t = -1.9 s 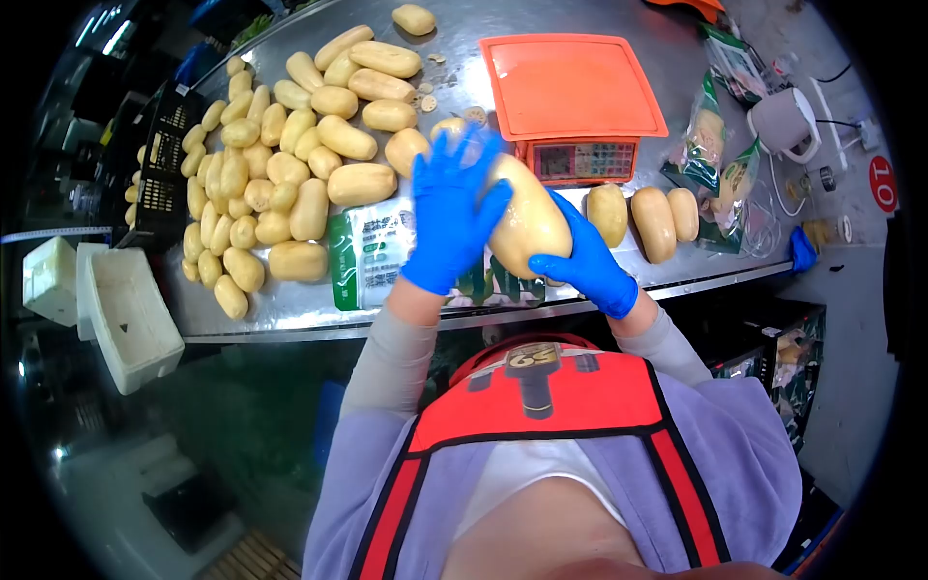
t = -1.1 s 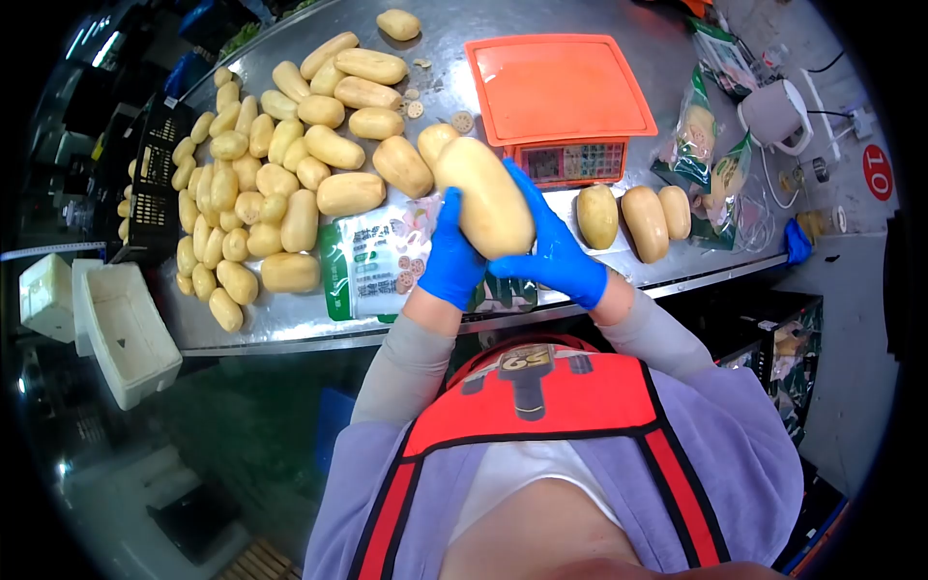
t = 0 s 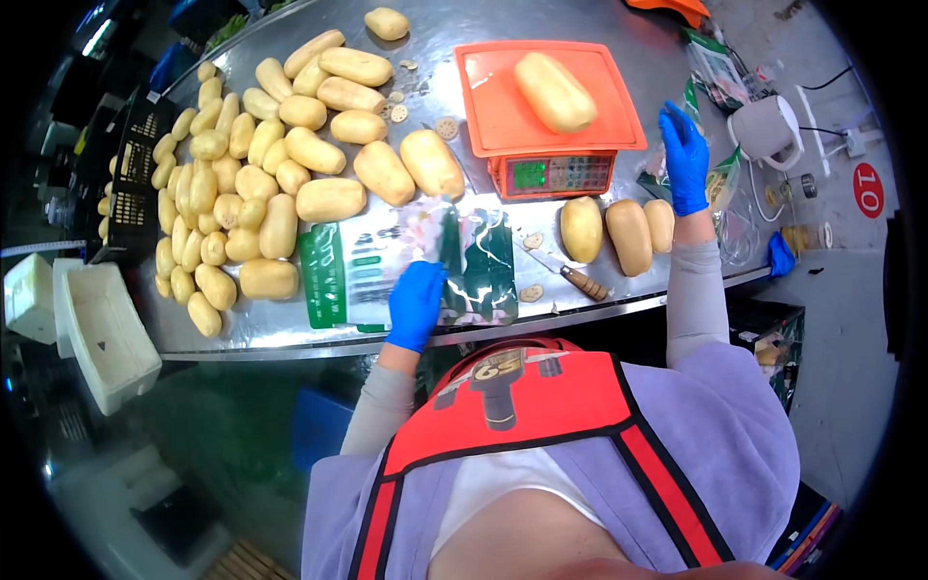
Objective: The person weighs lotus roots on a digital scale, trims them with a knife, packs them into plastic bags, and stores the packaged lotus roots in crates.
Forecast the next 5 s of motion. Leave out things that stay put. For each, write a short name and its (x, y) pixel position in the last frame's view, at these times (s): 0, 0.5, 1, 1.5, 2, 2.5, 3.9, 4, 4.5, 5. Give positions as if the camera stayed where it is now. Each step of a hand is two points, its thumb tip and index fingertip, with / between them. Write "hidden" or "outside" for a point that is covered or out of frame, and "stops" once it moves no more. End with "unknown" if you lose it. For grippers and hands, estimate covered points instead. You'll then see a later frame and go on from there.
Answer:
large peeled lotus root: (554, 91) (554, 91) (530, 106) (504, 195) (468, 255) (466, 250) (421, 218) (421, 220) (428, 255) (534, 253)
green printed plastic bag: (410, 267) (420, 251) (406, 248) (387, 277) (358, 289) (328, 254) (389, 253) (379, 268) (419, 352) (670, 388)
left hand: (441, 276)/(439, 267) (452, 289)/(446, 287) (440, 304)/(439, 308) (460, 284)/(450, 291) (404, 263)/(403, 258) (417, 256)/(414, 253) (516, 305)/(511, 299) (483, 301)/(475, 297) (415, 268)/(419, 239) (529, 273)/(530, 251)
right hand: (661, 122)/(667, 104) (603, 96)/(581, 56) (552, 130)/(533, 73) (549, 177)/(499, 192) (504, 252)/(476, 254) (499, 243)/(467, 246) (462, 252)/(439, 240) (451, 272)/(433, 246) (448, 316)/(447, 286) (603, 370)/(598, 359)

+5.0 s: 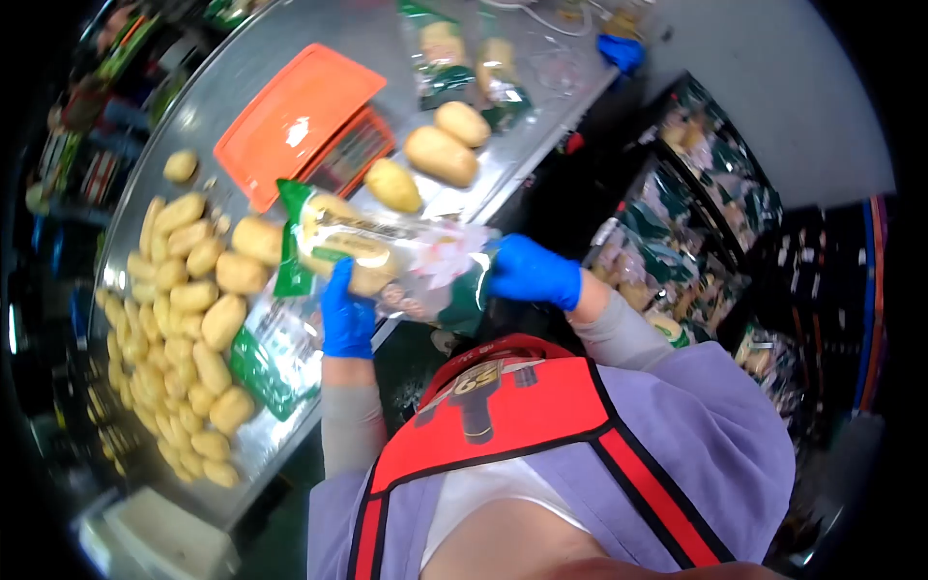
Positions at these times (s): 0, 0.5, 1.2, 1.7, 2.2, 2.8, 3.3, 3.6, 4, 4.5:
large peeled lotus root: (348, 244) (617, 223) (740, 343) hidden hidden hidden hidden hidden hidden hidden
green printed plastic bag: (384, 258) (613, 223) (734, 349) hidden hidden hidden hidden hidden hidden hidden
small round lotus root: (188, 374) (188, 374) (188, 374) (188, 374) (188, 374) (188, 374) (188, 374) (187, 378) (253, 457) (247, 444)
green printed plastic bag: (278, 348) (278, 348) (278, 348) (278, 348) (278, 348) (291, 345) (299, 358) stops
left hand: (347, 262)/(351, 244) (620, 245)/(609, 212) (652, 254)/(647, 235) (595, 238)/(585, 224) (438, 274)/(431, 263) (258, 394)/(258, 381) (252, 453)/(251, 444) (244, 441)/(238, 440) (224, 460)/(223, 462) (202, 416)/(179, 413)
right hand: (480, 284)/(469, 279) (622, 263)/(614, 216) (751, 350)/(745, 334) (694, 307)/(690, 305) (742, 299)/(744, 304) (283, 318)/(268, 298) (203, 382)/(180, 356) (190, 391)/(174, 369) (258, 457)/(237, 462) (253, 444)/(226, 447)

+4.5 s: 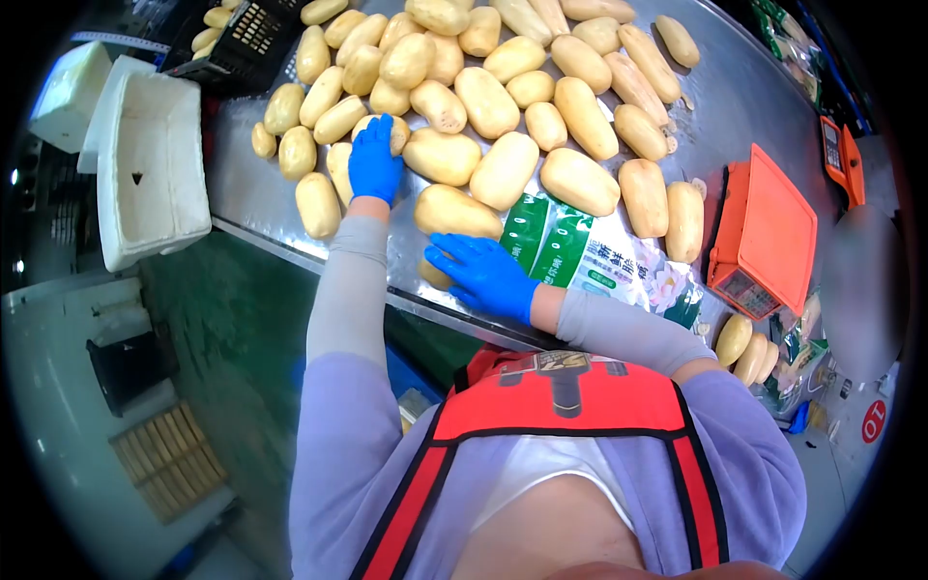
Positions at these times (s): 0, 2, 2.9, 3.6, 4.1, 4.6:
short peeled lotus root: (380, 135) (163, 6) hidden hidden hidden hidden
plump yellow lotus root: (407, 61) (407, 61) (384, 137) (520, 168) (541, 225) (790, 215)
green printed plastic bag: (609, 264) (616, 286) (609, 284) (604, 298) stops
left hand: (399, 153)/(385, 116) (315, 45)/(317, 42) (355, 137)/(376, 138) (374, 188)/(352, 160) (509, 222)/(496, 176) (328, 155)/(302, 146)
right hand: (454, 286)/(431, 254) (549, 270)/(556, 229) (541, 230)/(540, 201) (551, 156)/(499, 165) (569, 221)/(545, 211) (781, 212)/(805, 221)

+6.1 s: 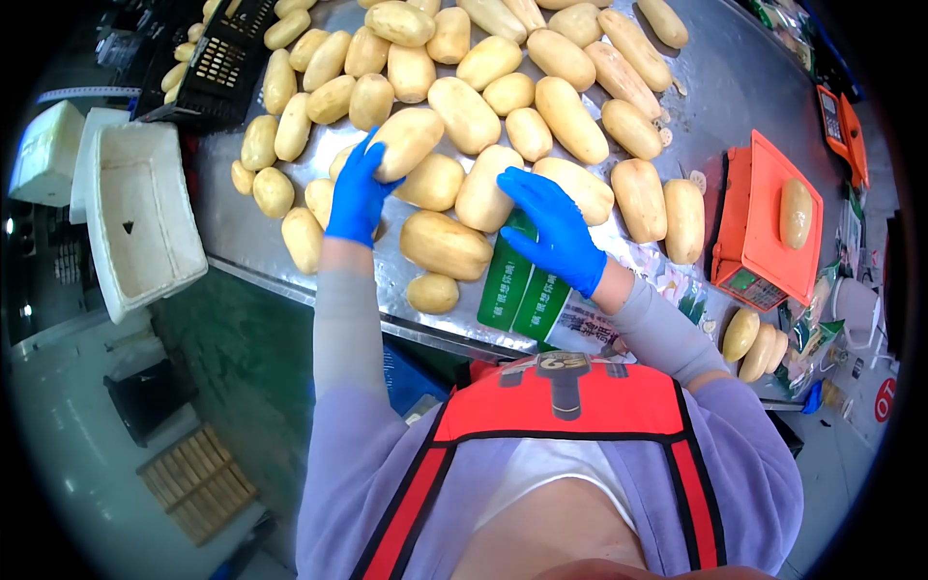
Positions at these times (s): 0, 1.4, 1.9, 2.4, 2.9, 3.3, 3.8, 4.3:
lotus root with stubby end: (405, 144) (603, 280) (690, 320) (742, 344) (748, 353) (746, 358) (735, 367) (743, 315)
wooden-handled knife: (710, 355) (710, 355) (711, 356) (760, 377) (780, 379) (779, 388) (761, 379) (744, 384)
left hand: (380, 147)/(383, 134) (573, 270)/(628, 266) (682, 298)/(705, 297) (747, 359)/(744, 325) (747, 391)/(752, 335) (740, 392)/(758, 326) (728, 405)/(744, 334) (748, 306)/(744, 294)
right hand: (511, 233)/(507, 182) (681, 300)/(669, 290) (710, 373)/(720, 361) (751, 390)/(748, 379) (765, 383)/(778, 371) (762, 385)/(767, 378) (740, 370)/(744, 369) (719, 380)/(724, 374)

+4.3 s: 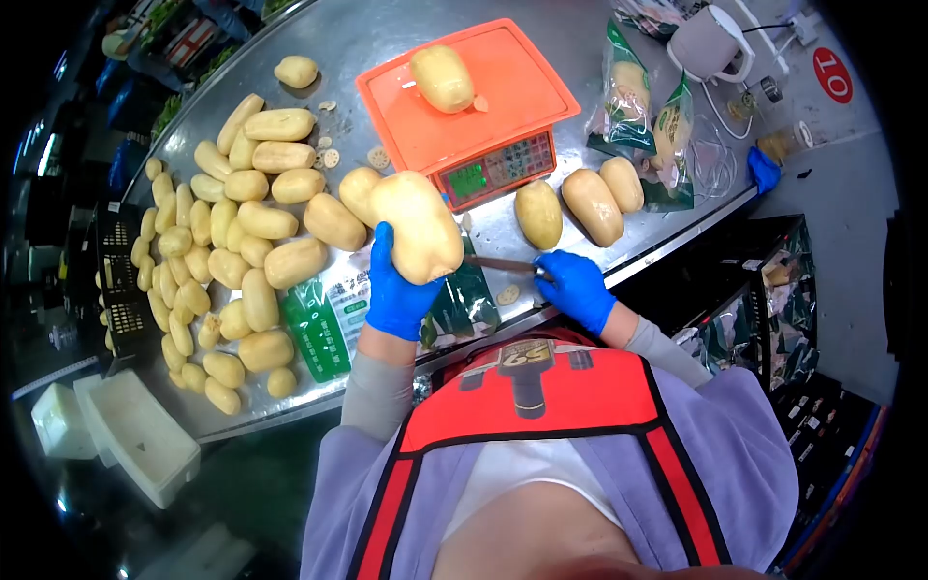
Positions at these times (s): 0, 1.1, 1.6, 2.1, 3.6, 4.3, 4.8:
plump yellow lotus root: (442, 78) (442, 78) (442, 78) (442, 78) (442, 78) (434, 81) (418, 113)
lotus root with stubby end: (416, 226) (424, 257) (430, 263) hidden (514, 267) (500, 266) (500, 266)
small pale lotus root: (622, 184) (618, 179) (622, 152) (491, 73) stops
left hand: (377, 226)/(417, 205) (404, 263)/(411, 245) (410, 265)/(423, 248) unknown
right hand: (539, 278)/(542, 267) (607, 193)/(622, 171) (648, 143)/(620, 133) (489, 73)/(513, 47) (555, 215)/(554, 187) (428, 82)/(446, 47) (420, 123)/(429, 84)

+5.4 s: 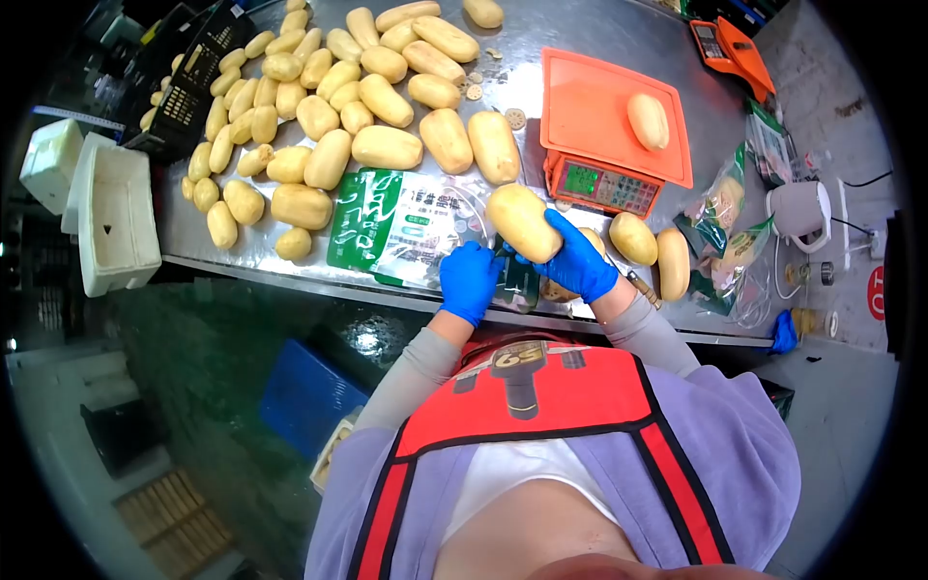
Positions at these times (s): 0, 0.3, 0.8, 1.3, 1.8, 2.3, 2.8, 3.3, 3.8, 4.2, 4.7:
plump yellow lotus root: (523, 223) (517, 227) (511, 236) (516, 248) (510, 255) (532, 237) (489, 256) (473, 247) (479, 237) (465, 227) (404, 217)
green printed plastic bag: (442, 236) (442, 237) (433, 238) (428, 237) (421, 244) (425, 233) (409, 229) (405, 231) (386, 237) (392, 230) (393, 231)
left hand: (503, 264)/(487, 264) (478, 253)/(476, 257) (481, 239)/(468, 214) (454, 221)/(456, 222) (503, 254)/(475, 202) (467, 268)/(455, 265) (454, 267)/(448, 261) (433, 241)/(436, 245) (456, 223)/(451, 214) (484, 234)/(481, 218) (502, 249)/(498, 238)
right hand: (550, 213)/(521, 214) (548, 229)/(513, 228) (540, 241)/(511, 232) (542, 256)/(512, 237) (550, 265)/(507, 235) (555, 233)/(531, 238) (500, 265)/(492, 242) (479, 264)/(479, 222) (486, 248)/(480, 206) (483, 226)/(475, 229) (433, 240)/(431, 220)

